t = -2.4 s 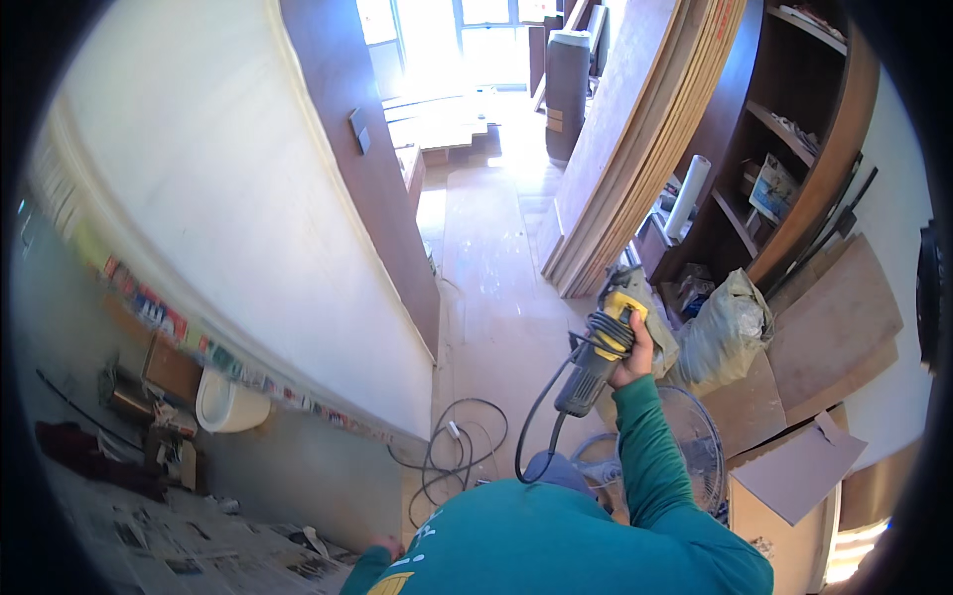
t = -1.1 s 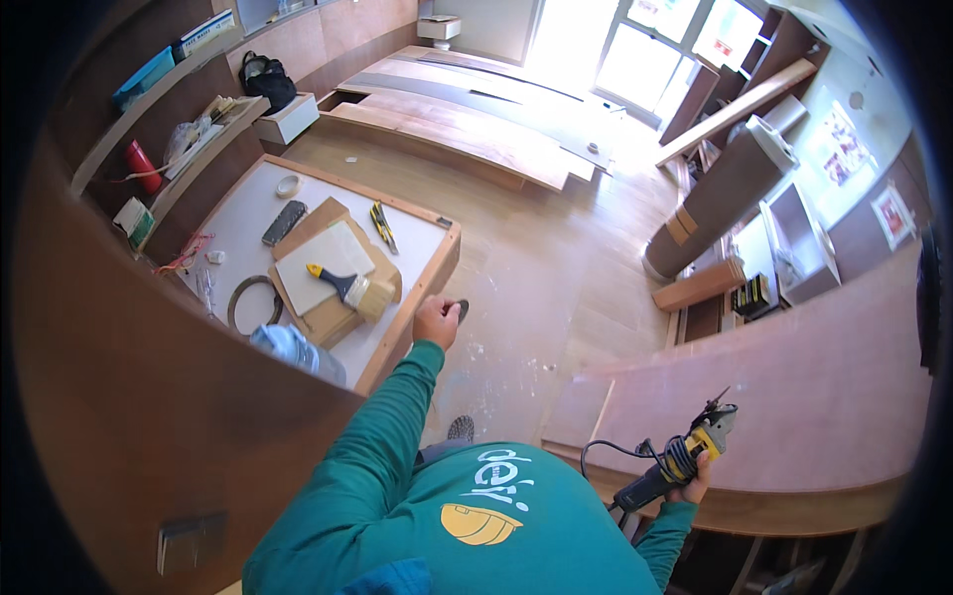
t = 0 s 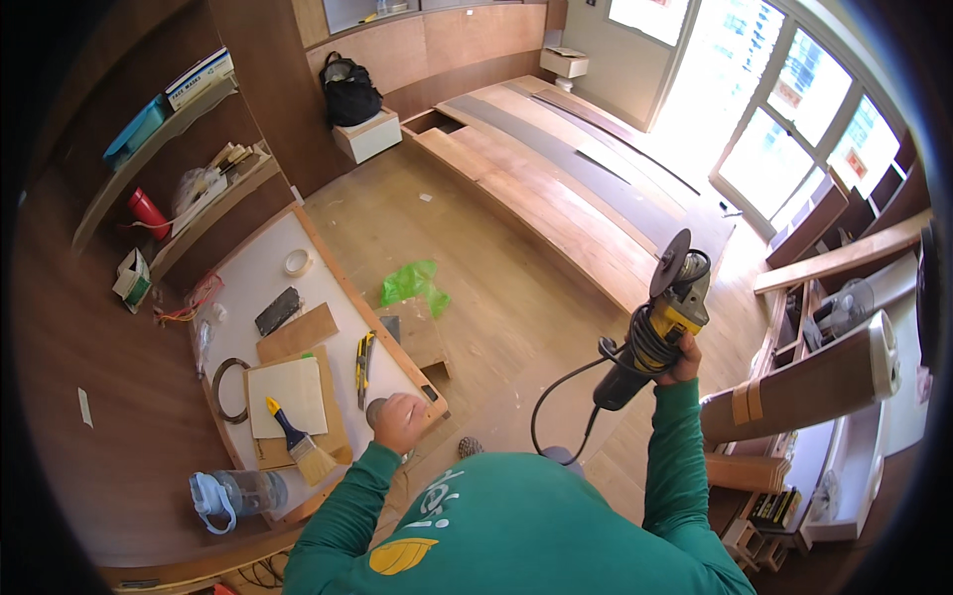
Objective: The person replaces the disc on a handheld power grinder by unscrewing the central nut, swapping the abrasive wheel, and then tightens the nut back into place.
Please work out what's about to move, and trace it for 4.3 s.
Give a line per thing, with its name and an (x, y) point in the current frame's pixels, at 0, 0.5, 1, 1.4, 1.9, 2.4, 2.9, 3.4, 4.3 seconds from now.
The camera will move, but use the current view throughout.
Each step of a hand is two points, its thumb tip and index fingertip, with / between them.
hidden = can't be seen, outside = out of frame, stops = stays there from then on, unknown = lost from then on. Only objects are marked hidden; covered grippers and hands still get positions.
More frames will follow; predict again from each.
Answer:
yellow and black corded angle grinder: (658, 330) (527, 211) (476, 202) (466, 214) (489, 252) (495, 256) (508, 232) (509, 189) (544, 213)
large thin dark cutting disc: (670, 263) (503, 149) (432, 158) (419, 201) (419, 239) (445, 240) (480, 177) (497, 124) (534, 153)
round metal lock nut: (664, 262) (495, 152) (428, 159) hidden hidden hidden (474, 180) hidden hidden
left hand: (422, 413)/(420, 404) (526, 266)/(480, 219) (506, 230)/(465, 204) (467, 235)/(407, 218) (444, 222)/(409, 193) (487, 223)/(425, 196) (472, 248)/(440, 228) (505, 289)/(482, 291) (259, 294)/(243, 295)
right hand: (689, 335)/(657, 307) (565, 201)/(499, 181) (505, 174)/(444, 191) (480, 212)/(442, 201) (478, 215)/(442, 248) (490, 222)/(448, 251) (511, 172)/(470, 198) (541, 140)/(496, 144) (567, 169)/(529, 174)

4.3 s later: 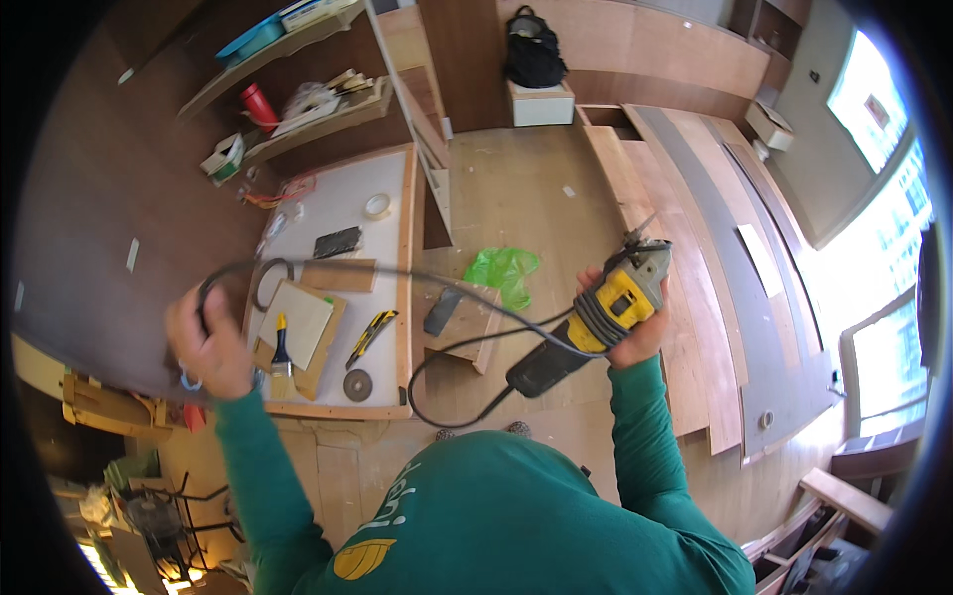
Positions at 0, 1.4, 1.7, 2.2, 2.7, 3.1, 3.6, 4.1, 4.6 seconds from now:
yellow and black corded angle grinder: (602, 315) (538, 292) (518, 364) (452, 323) (499, 371) (502, 350) (470, 333) (469, 286) (570, 284)
large thin dark cutting disc: (636, 235) (609, 224) (594, 311) (507, 265) (541, 318) (585, 306) (499, 276) (543, 204) (588, 200)
left hand: (214, 290)/(205, 284) (526, 381)/(529, 339) (465, 439)/(475, 376) (442, 403)/(436, 369) (465, 430)/(458, 387) (451, 432)/(461, 378) (453, 393)/(438, 363) (427, 348)/(492, 331) (568, 378)/(555, 333)
right hand: (665, 277)/(613, 260) (576, 328)/(571, 332) (613, 211)/(613, 223) (659, 366)/(661, 366) (766, 261)/(757, 276) (657, 288)/(654, 312) (878, 339)/(858, 355) (609, 351)/(615, 355) (546, 334)/(559, 296)

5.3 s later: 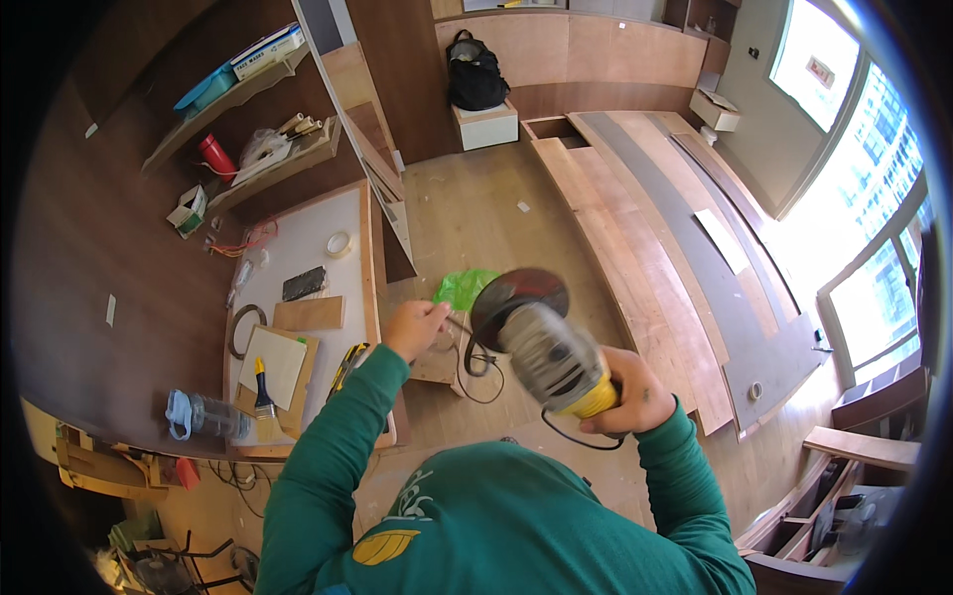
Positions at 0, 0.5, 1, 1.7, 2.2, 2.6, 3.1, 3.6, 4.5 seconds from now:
yellow and black corded angle grinder: (570, 376) (598, 359) (564, 384) (549, 407) (559, 408) (626, 399) (589, 414) (585, 393) (571, 393)
large thin dark cutting disc: (517, 302) (547, 284) (506, 318) (508, 367) (523, 346) (582, 410) (573, 372) (575, 340) (562, 338)
left hand: (446, 308)/(441, 327) (350, 306)/(364, 305) (512, 328)/(523, 265) (505, 345)/(537, 294) (543, 362)/(549, 298) (565, 504)/(606, 468) (563, 360)/(560, 317) (509, 390)/(520, 348) (559, 362)/(562, 290)
right hand: (585, 428)/(567, 370) (622, 396)/(577, 346) (611, 388)/(539, 368) (585, 379)/(535, 368) (599, 376)/(541, 367) (612, 372)/(551, 365) (626, 354)/(563, 345) (607, 369)/(582, 333) (632, 339)/(569, 328)

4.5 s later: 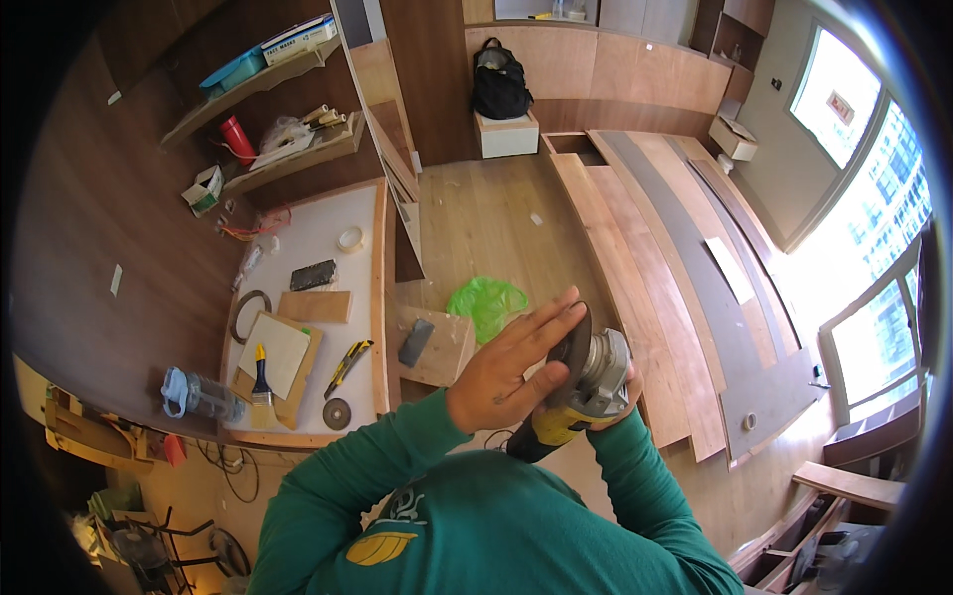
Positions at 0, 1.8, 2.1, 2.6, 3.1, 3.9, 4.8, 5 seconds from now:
yellow and black corded angle grinder: (573, 409) (414, 375) (383, 351) (369, 324) (375, 324) (378, 325) (386, 319) (387, 320)
large thin dark cutting disc: (570, 354) (372, 351) (344, 329) (330, 302) (333, 302) (342, 305) stops
left hand: (566, 377)/(576, 308) (357, 347)/(376, 346) (331, 321)/(363, 347) (327, 308)/(324, 304) (330, 307)/(326, 300) (341, 307)/(335, 308) (358, 321)/(346, 316) (356, 320)/(344, 311)
right hand: (638, 361)/(578, 345) (418, 329)/(400, 353) (372, 326)/(376, 324) (358, 288)/(351, 321) (365, 290)/(355, 322) (370, 292)/(361, 325) (370, 291)/(370, 313) (370, 292)/(372, 313)

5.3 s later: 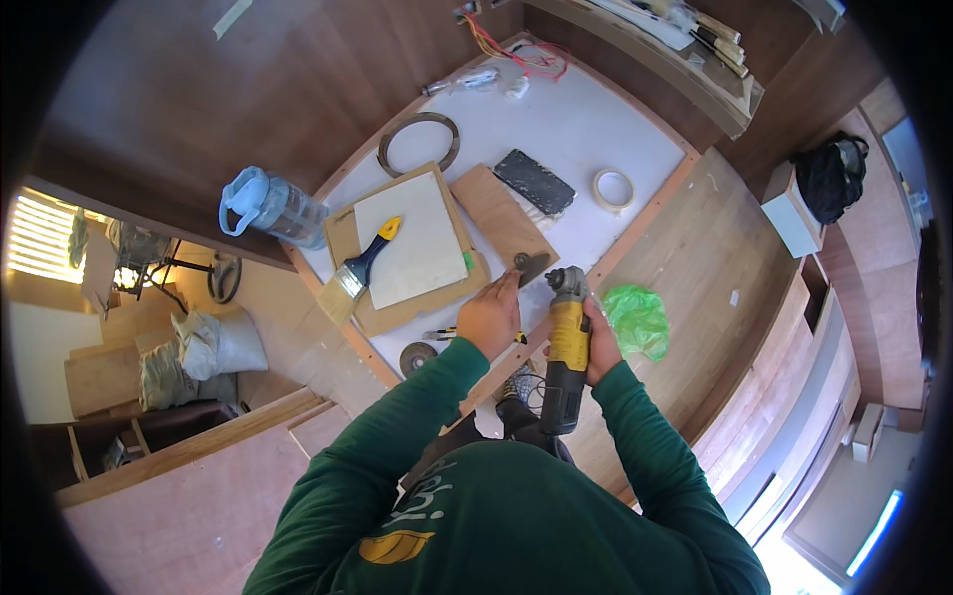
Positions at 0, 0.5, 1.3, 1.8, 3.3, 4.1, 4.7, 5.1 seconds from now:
yellow and black corded angle grinder: (567, 344) (590, 357) (597, 362) (601, 379) (612, 437) (598, 426) stops
large thin dark cutting disc: (532, 269) (529, 302) (537, 294) stops
small thick brown grinding disc: (418, 360) (418, 360) (423, 363) (518, 342) (623, 380) (619, 371) (598, 367) (595, 367)
round metal lock nut: (521, 260) (521, 260) (521, 260) (521, 260) (507, 240) (618, 366) (608, 372) (604, 371)
left hand: (511, 295)/(513, 270) (527, 336)/(532, 308) (436, 380)/(412, 340) (533, 382)/(509, 303) (521, 260)/(513, 254) (611, 382)/(630, 363) (600, 383)/(619, 361) (592, 383)/(607, 360)
right hand: (591, 298)/(561, 312) (618, 314)/(584, 326) (632, 316)/(589, 330) (637, 333)/(584, 351) (654, 395)/(584, 401) (631, 378)/(572, 400) stops

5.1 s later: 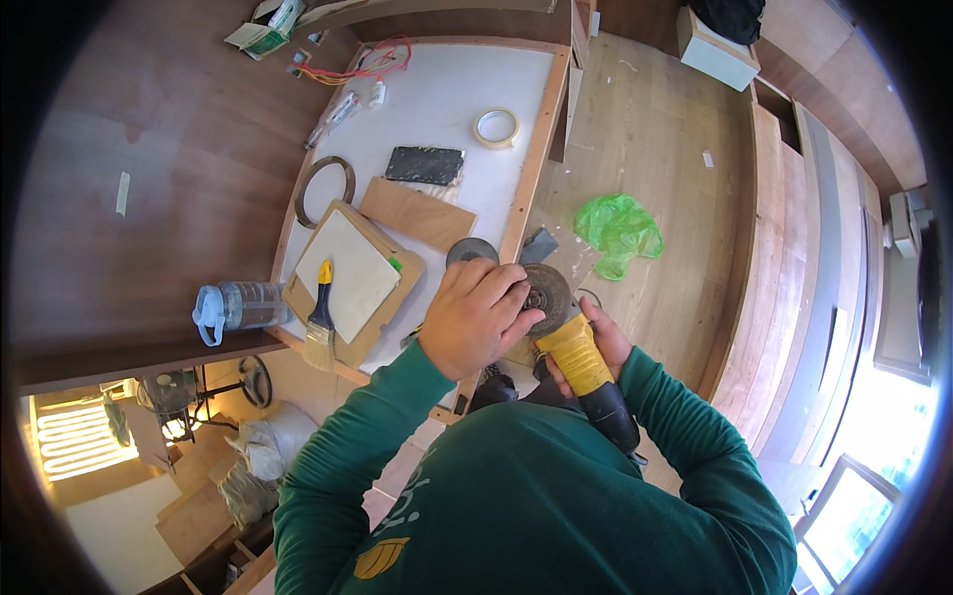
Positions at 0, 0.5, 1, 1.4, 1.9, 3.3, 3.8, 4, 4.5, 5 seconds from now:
yellow and black corded angle grinder: (576, 357) (576, 357) (575, 355) (574, 357) (574, 358) (571, 358) (579, 330) (579, 329) (554, 313) (553, 319)
small thick brown grinding disc: (541, 299) (537, 299) (534, 298) (530, 303) (526, 307) (522, 307) (517, 283) (520, 291) (491, 261) (502, 280)
round metal lock nut: (533, 300) (527, 301) (529, 299) (525, 303) (524, 309) (516, 309) (510, 286) (511, 292) (484, 263) hidden
left hand: (529, 317)/(527, 288) (524, 313)/(534, 283) (527, 316)/(535, 282) (517, 311)/(527, 241) (504, 311)/(492, 242) (510, 317)/(509, 263) (531, 328)/(515, 224) (525, 326)/(527, 231) (518, 316)/(476, 228) (534, 342)/(492, 246)
right hand: (586, 296)/(542, 346) (585, 295)/(542, 344) (585, 295)/(544, 346) (582, 296)/(543, 349) (581, 299)/(542, 350) (576, 296)/(538, 347) (603, 243)/(542, 272) (597, 250)/(539, 272) (588, 244)/(532, 243) (599, 264)/(527, 261)

